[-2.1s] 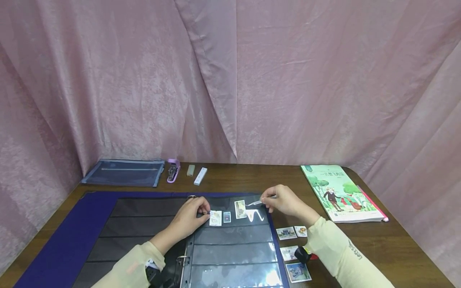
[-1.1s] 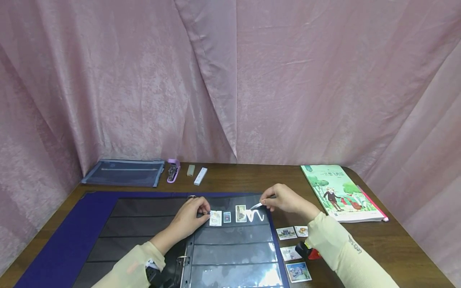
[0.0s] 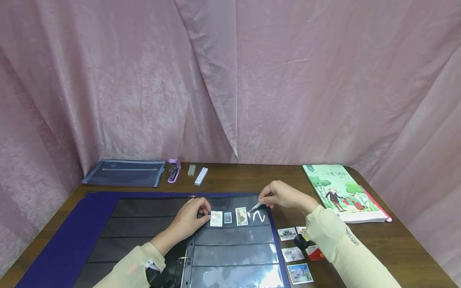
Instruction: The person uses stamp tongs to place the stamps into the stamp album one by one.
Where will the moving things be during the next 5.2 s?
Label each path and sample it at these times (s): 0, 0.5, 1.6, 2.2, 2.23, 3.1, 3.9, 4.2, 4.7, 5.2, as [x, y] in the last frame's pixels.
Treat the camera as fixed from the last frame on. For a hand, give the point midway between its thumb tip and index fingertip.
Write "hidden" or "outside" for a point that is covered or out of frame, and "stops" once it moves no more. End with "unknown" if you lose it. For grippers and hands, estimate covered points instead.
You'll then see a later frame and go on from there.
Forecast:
metal stamp tongs: [259, 204] [259, 204] [265, 197] [280, 199] [281, 200] [304, 217] [314, 227] stops
right hand: [258, 202] [258, 202] [266, 196] [281, 199] [282, 199] [304, 215] [312, 226] stops

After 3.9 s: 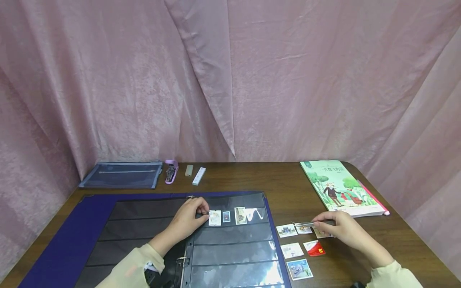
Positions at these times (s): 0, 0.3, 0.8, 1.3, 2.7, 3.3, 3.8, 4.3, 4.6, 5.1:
metal stamp tongs: [313, 223] [312, 224] [312, 224] [310, 224] [315, 222] [311, 212] [290, 207] [267, 207] [259, 207] [251, 210]
wide stamp with dark building picture: [287, 230] [287, 230] [287, 230] [287, 230] [288, 229] [282, 220] [263, 215] [240, 214] [233, 216] [225, 218]
right hand: [311, 223] [311, 223] [310, 224] [309, 223] [314, 221] [310, 211] [289, 206] [266, 206] [257, 207] [249, 209]

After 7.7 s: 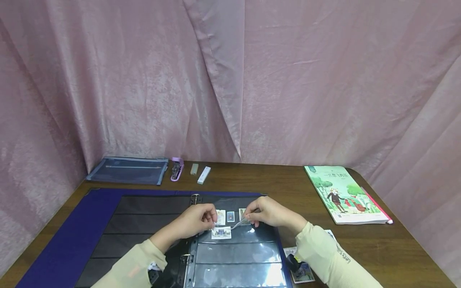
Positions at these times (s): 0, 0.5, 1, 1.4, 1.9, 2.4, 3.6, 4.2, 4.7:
metal stamp tongs: [244, 220] [245, 218] [256, 209] [267, 205] [284, 206] [310, 216] [331, 227] stops
right hand: [243, 218] [245, 217] [254, 208] [266, 205] [286, 205] [311, 215] [331, 225] stops

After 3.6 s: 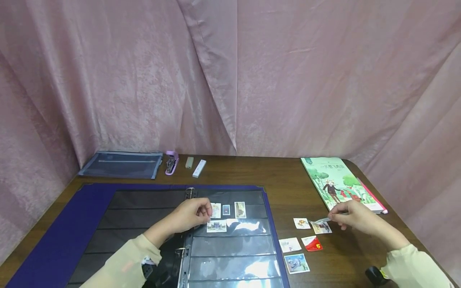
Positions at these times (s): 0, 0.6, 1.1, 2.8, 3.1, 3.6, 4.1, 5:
metal stamp tongs: [326, 219] [326, 220] [327, 221] [317, 222] [314, 222] [317, 220] [316, 221] [310, 222]
small white stamp with orange figure: [302, 223] [302, 223] [302, 223] [292, 225] [291, 225] [291, 225] [290, 226] [287, 227]
right hand: [326, 217] [326, 218] [328, 219] [318, 220] [315, 220] [317, 219] [317, 218] [311, 220]

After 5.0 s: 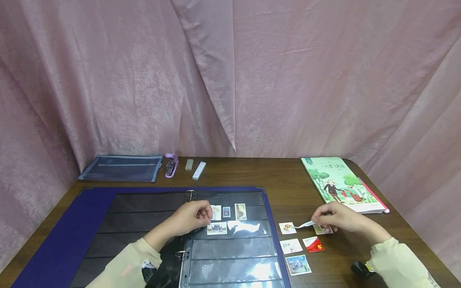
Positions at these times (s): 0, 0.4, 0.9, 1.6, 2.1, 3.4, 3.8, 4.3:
metal stamp tongs: [310, 223] [312, 222] [310, 222] [307, 223] [309, 222] [307, 216] [294, 211] [277, 205]
small white stamp with orange figure: [287, 228] [287, 228] [285, 229] [284, 231] [286, 229] [285, 224] [272, 220] [255, 214]
right hand: [312, 221] [314, 219] [312, 220] [308, 222] [308, 219] [307, 215] [294, 209] [276, 203]

